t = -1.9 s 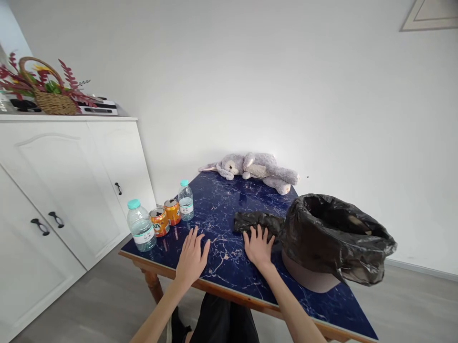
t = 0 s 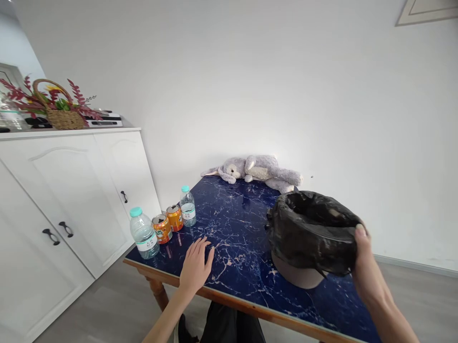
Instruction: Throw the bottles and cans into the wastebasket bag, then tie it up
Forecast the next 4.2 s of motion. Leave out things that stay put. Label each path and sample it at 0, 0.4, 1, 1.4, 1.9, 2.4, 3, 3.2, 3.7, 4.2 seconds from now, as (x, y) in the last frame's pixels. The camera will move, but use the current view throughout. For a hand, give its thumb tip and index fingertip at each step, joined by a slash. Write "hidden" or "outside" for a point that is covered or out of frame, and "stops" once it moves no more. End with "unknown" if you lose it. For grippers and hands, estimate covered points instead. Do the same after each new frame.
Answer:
small clear bottle with teal cap: (188, 207) (188, 207) (188, 207) (188, 207) (197, 193) (244, 189) (232, 205) (232, 205) (232, 205) hidden
large clear bottle with teal cap: (144, 234) (144, 234) (144, 234) (144, 234) (144, 234) (144, 234) (144, 234) (144, 234) (132, 233) (222, 185)
left hand: (213, 251)/(211, 244) (213, 251)/(211, 244) (212, 251)/(211, 244) (197, 195)/(195, 186) (197, 180)/(197, 173) (249, 176)/(255, 163) (237, 184)/(237, 179) (190, 183)/(187, 178) (140, 210)/(139, 206) (205, 169)/(203, 161)

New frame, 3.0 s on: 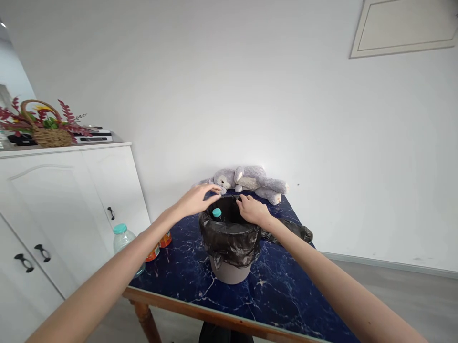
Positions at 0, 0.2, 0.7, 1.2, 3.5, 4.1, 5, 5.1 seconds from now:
large clear bottle with teal cap: (127, 251) (127, 251) (116, 253) (201, 202) (234, 214) stops
orange soda can: (152, 252) (152, 252) (152, 252) (152, 252) (152, 252) (152, 224) (244, 222) (244, 222)
left hand: (221, 198)/(223, 193) (176, 199)/(174, 194) (126, 228)/(126, 224) (186, 187)/(186, 179) (172, 215)/(168, 209) (160, 228)/(144, 215) (196, 215)/(195, 218) (194, 216)/(201, 228)

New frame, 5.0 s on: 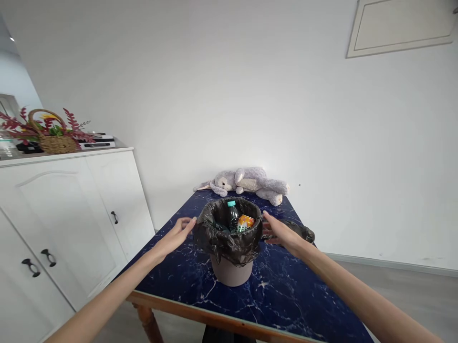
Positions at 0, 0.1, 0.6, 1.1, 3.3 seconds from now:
black wastebasket liner bag: (229, 234) (228, 234) (229, 223) (227, 199) (126, 283)
large clear bottle with teal cap: (233, 217) (233, 217) (233, 217) (233, 201) hidden
orange soda can: (245, 224) (245, 224) (245, 224) (243, 213) (192, 292)
left hand: (196, 218)/(196, 221) (194, 218)/(202, 230) (202, 193)/(198, 195) (201, 171)/(196, 171) unknown
right hand: (262, 211)/(257, 217) (262, 215)/(259, 224) (260, 193)/(261, 190) (262, 166)/(265, 160) (214, 171)/(214, 165)

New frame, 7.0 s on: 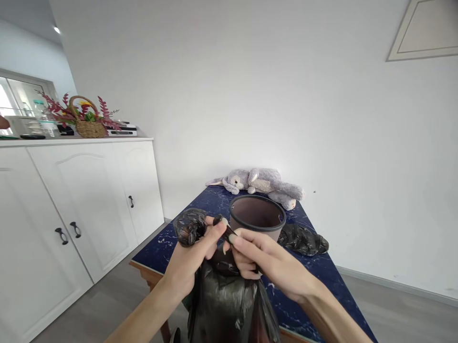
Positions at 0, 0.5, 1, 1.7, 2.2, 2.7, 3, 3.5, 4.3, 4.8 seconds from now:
black wastebasket liner bag: (229, 293) (231, 289) (226, 298) (244, 287) (241, 282) (253, 283) (246, 284) (239, 286) (242, 305) (338, 287)
left hand: (226, 220)/(208, 244) (239, 216)/(238, 227) (261, 250)/(260, 210) (229, 246)/(234, 247) (229, 239)/(229, 248) (241, 217)/(248, 230) (244, 215)/(246, 226) (221, 223)/(225, 231) (216, 235)/(224, 239) (178, 250)/(186, 258)
right hand: (230, 238)/(239, 260) (232, 234)/(231, 232) (222, 226)/(211, 226) (231, 227)/(240, 248) (264, 243)/(248, 234) (257, 223)/(244, 224) (258, 227)/(243, 226) (274, 279)/(256, 272) (267, 291)/(243, 277) (358, 274)/(336, 263)

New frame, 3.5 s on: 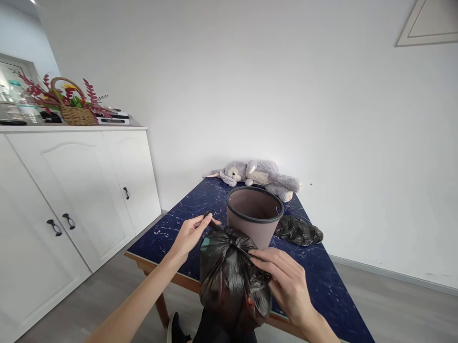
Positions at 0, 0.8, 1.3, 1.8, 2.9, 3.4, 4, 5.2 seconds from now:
mauve plastic wastebasket: (253, 223) (253, 223) (253, 223) (253, 223) (252, 222) (230, 209) stops
black wastebasket liner bag: (235, 276) (238, 294) (332, 275) (314, 253) (306, 248) stops
left hand: (216, 215)/(221, 223) (211, 226)/(220, 230) (173, 241)/(181, 249) (178, 245)/(185, 256) (278, 262)/(273, 240) (256, 248)/(249, 231) (210, 237)/(210, 240) (208, 236)/(209, 240)
right hand: (270, 269)/(252, 263) (262, 280)/(238, 268) (352, 263)/(332, 253) (332, 244)/(320, 240) (273, 270)/(269, 275) (274, 270)/(270, 271) stops

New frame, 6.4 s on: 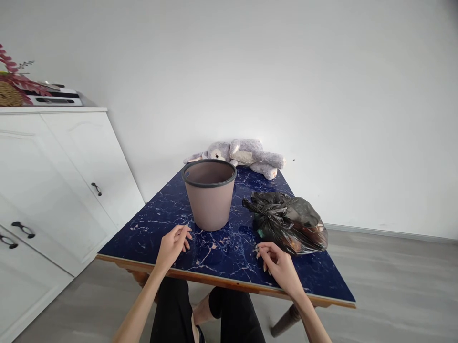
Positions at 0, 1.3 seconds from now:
right hand: (260, 248)/(257, 248) (248, 195)/(252, 193)

